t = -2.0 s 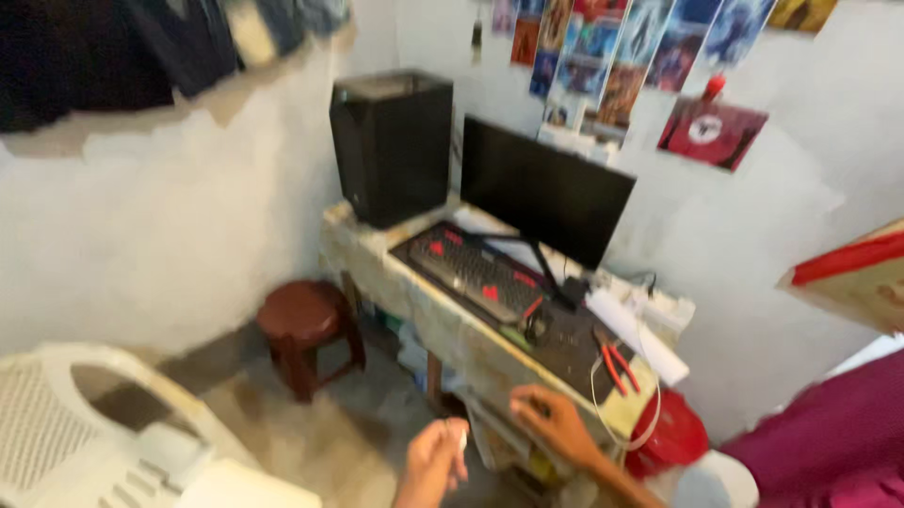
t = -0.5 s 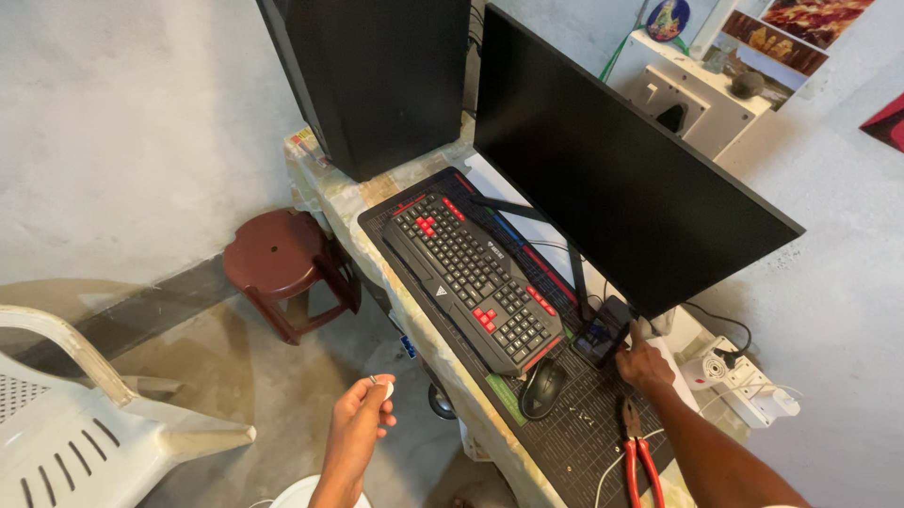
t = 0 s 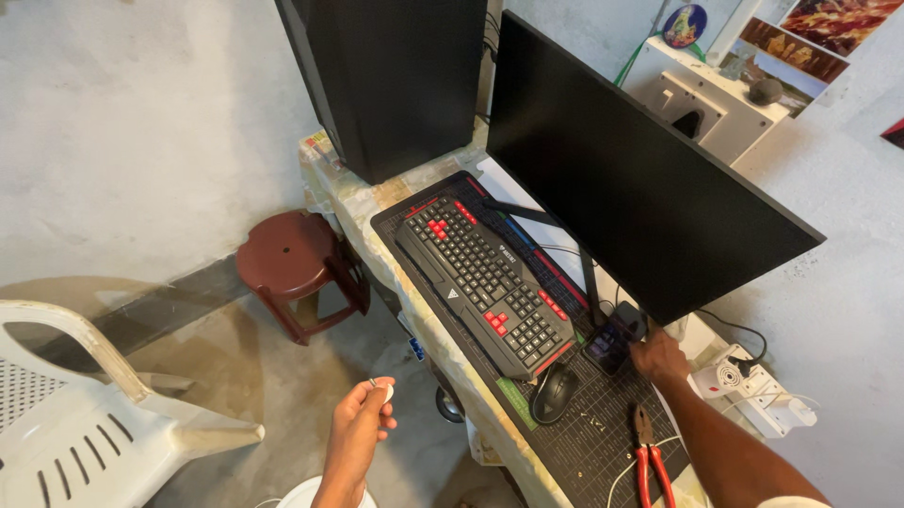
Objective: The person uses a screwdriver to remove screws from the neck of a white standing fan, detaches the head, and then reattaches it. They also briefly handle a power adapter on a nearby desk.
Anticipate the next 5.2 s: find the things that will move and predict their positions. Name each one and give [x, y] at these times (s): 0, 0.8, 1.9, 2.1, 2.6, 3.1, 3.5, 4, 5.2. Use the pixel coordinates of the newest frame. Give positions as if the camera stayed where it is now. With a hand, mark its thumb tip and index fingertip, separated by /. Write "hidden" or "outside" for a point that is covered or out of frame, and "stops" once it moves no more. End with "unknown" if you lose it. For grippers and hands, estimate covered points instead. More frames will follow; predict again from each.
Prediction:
small white knob with metal screw: [387, 391] [368, 399] [352, 414] [339, 423] [326, 432] [296, 443] [279, 430] [290, 433] [299, 436]
left hand: [383, 386]/[398, 387] [363, 393]/[379, 394] [348, 409]/[364, 408] [334, 418]/[351, 416] [321, 427]/[339, 425] [289, 441]/[307, 434] [268, 430]/[286, 420] [276, 430]/[294, 425] [293, 435]/[308, 425]
right hand: [632, 339]/[649, 325] [622, 355]/[616, 317] [632, 347]/[645, 338] [630, 343]/[644, 354] [621, 344]/[641, 354] [612, 333]/[632, 351] [601, 316]/[622, 340] [583, 313]/[605, 329] [599, 331]/[624, 354]

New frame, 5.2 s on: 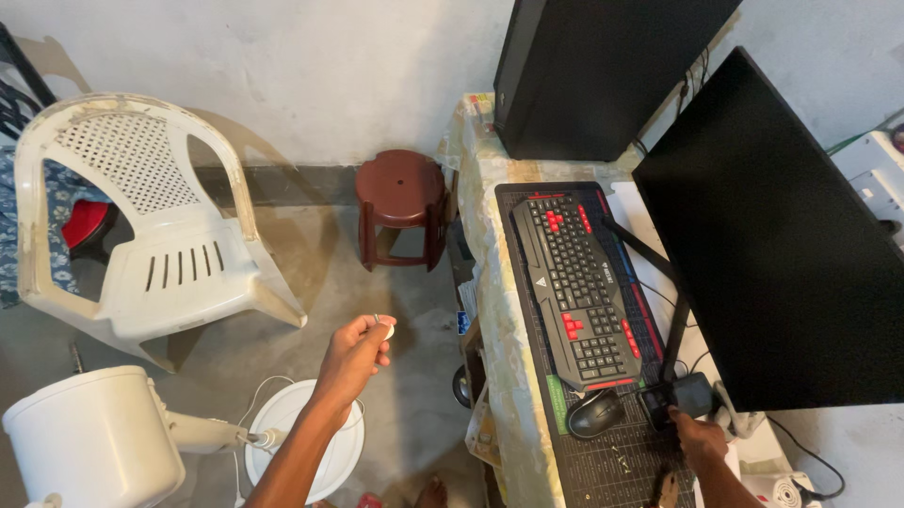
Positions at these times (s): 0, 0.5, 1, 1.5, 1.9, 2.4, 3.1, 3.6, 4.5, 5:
small white knob with metal screw: [387, 330] [380, 338] [377, 337] [380, 337] [382, 339] [380, 339] [376, 340] [373, 359] stops
left hand: [386, 326]/[395, 327] [378, 333]/[388, 335] [376, 332]/[385, 334] [378, 334]/[388, 335] [379, 335]/[390, 337] [379, 334]/[389, 336] [375, 336]/[386, 337] [370, 352]/[381, 352] stops
right hand: [665, 400]/[678, 435] [678, 397]/[683, 430] [677, 393]/[681, 417] [667, 397]/[678, 419] [664, 401]/[672, 407] [673, 384]/[677, 429] [678, 382]/[676, 419] [666, 381]/[678, 423] [685, 411]/[712, 396] [686, 414]/[711, 394]

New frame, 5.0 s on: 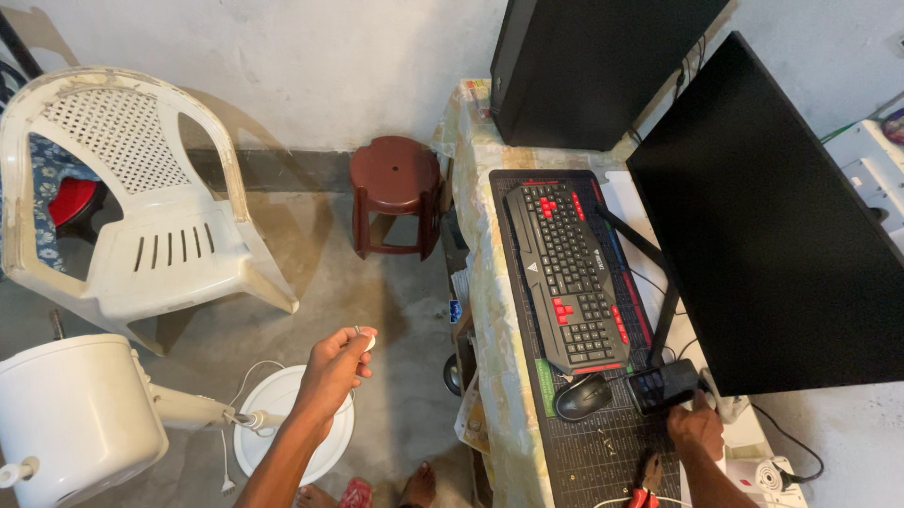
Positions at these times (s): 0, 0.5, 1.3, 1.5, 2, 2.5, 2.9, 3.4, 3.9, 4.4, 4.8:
small white knob with metal screw: [369, 341] [372, 344] [374, 342] [370, 342] [370, 342] [374, 344] [372, 344] [365, 344] [312, 315] outside outside
green-handled screwdriver: hidden hidden hidden hidden hidden hidden hidden hidden hidden [217, 326] outside
left hand: [367, 337]/[378, 339] [370, 339]/[381, 341] [372, 339]/[383, 340] [369, 339]/[380, 339] [369, 338]/[380, 339] [372, 340]/[382, 340] [371, 340]/[381, 340] [362, 340]/[373, 340] [326, 314]/[334, 304] outside outside
right hand: [676, 404]/[700, 385] [678, 391]/[709, 390] [667, 422]/[674, 390] [667, 421]/[678, 388] [668, 422]/[681, 387] [663, 419]/[665, 376] [657, 419]/[664, 377] [659, 409]/[676, 372] [579, 272]/[577, 256] [162, 320]/[172, 302] outside

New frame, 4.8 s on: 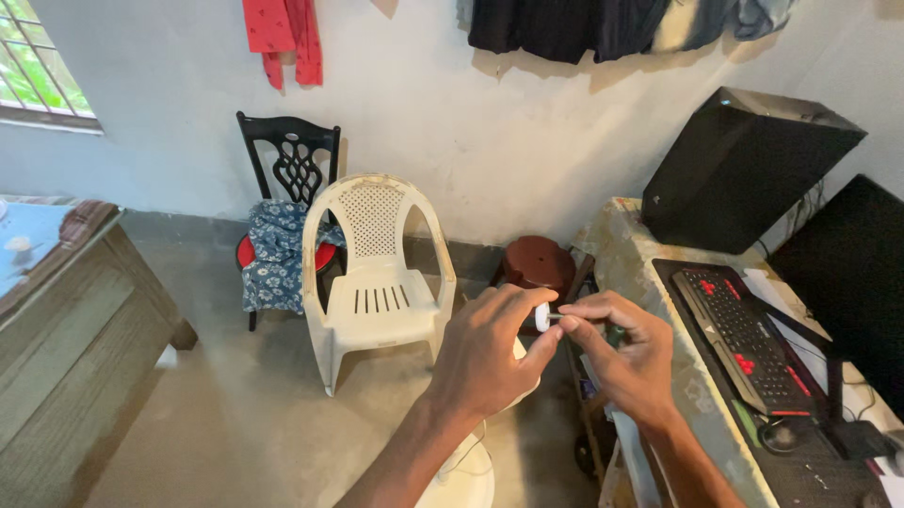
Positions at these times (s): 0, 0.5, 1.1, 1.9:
small white knob with metal screw: [544, 316] [496, 453] hidden hidden
green-handled screwdriver: [612, 333] [585, 505] outside [497, 434]
left hand: [558, 333]/[551, 294] [501, 463]/[499, 469] [405, 446]/[393, 481] [470, 402]/[467, 385]
right hand: [566, 320]/[565, 313] [536, 462]/[537, 438] outside/[576, 488] [508, 443]/[507, 443]

